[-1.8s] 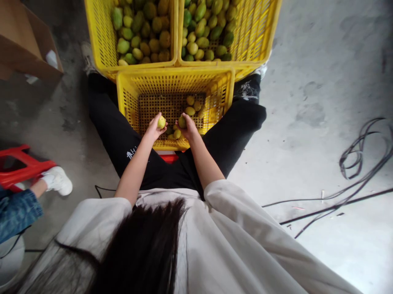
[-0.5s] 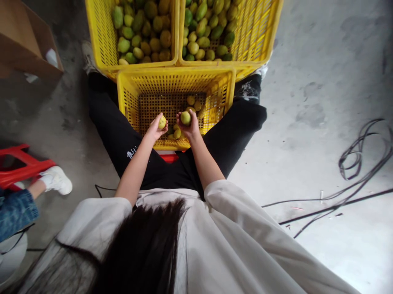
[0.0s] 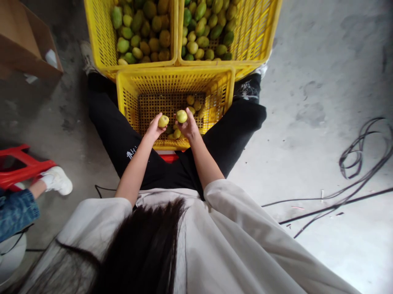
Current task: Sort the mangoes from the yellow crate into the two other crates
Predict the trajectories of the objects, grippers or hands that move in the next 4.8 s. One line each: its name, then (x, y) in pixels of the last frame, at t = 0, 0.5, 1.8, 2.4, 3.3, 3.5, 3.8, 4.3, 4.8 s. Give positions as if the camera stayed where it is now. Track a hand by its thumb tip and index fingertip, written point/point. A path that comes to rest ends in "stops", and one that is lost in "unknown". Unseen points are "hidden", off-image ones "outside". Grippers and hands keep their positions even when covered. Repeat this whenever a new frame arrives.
left hand: (162, 108)/(163, 115) (164, 115)/(165, 117) (158, 116)/(164, 116) (161, 116)/(160, 121) (159, 115)/(161, 116) (159, 115)/(160, 117) (159, 110)/(159, 114) (164, 112)/(160, 119) (164, 108)/(162, 115)

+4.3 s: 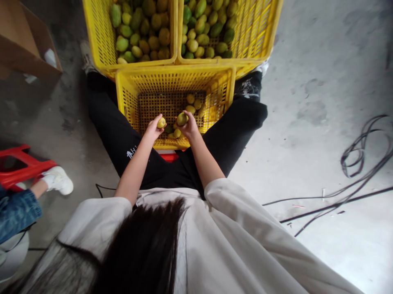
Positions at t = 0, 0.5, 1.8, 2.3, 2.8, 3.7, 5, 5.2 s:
yellow-green mango: (161, 123) (161, 123) outside stops
greenish mango: (182, 119) (182, 119) outside hidden hidden hidden hidden hidden
small yellow-green mango: hidden hidden hidden hidden hidden (183, 125) (187, 110) (185, 110)
left hand: (164, 112)/(160, 118) (164, 107)/(162, 114) (67, 27)/outside (168, 124)/(167, 126) (175, 127)/(177, 123) unknown
right hand: (182, 111)/(183, 111) (182, 106)/(182, 112) (300, 0)/outside unknown

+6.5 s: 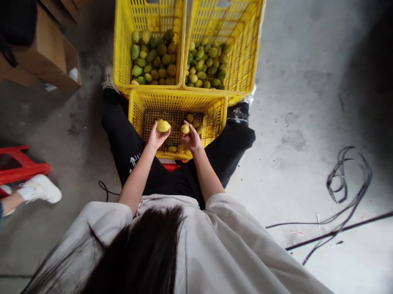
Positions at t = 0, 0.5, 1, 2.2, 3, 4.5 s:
left hand: (156, 121)/(161, 119) (161, 120)/(169, 124) (168, 126)/(169, 122) (159, 123)/(167, 124) (162, 119)/(166, 121) (159, 118)/(162, 122)

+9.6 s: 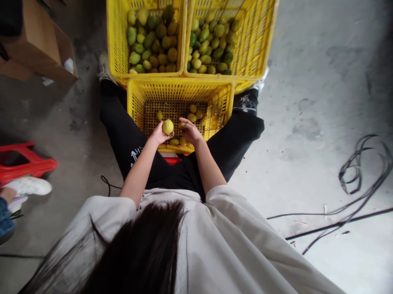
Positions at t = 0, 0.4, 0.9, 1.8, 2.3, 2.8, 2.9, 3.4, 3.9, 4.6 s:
small yellow-green mango: (184, 125) (183, 122) (181, 126) (186, 121) (186, 122) (186, 122) (189, 124) (186, 121) (189, 124) (193, 123)
right hand: (178, 124)/(180, 118) (179, 119)/(184, 118) (177, 119)/(182, 118) (186, 114)/(187, 114) (185, 114)/(188, 119) (189, 116)/(190, 117) (187, 116)/(190, 119) (187, 115)/(190, 115) (191, 115)/(192, 118) (194, 117)/(195, 117)

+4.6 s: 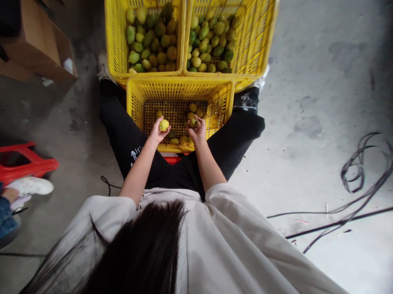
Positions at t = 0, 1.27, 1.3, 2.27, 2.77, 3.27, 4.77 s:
small yellow-green mango: (193, 123) (190, 123) (190, 123) (183, 124) (183, 125) hidden (181, 127)
right hand: (194, 116)/(195, 116) (191, 107)/(186, 117) (191, 108)/(186, 117) (179, 114)/(180, 117) (178, 116)/(179, 121) unknown

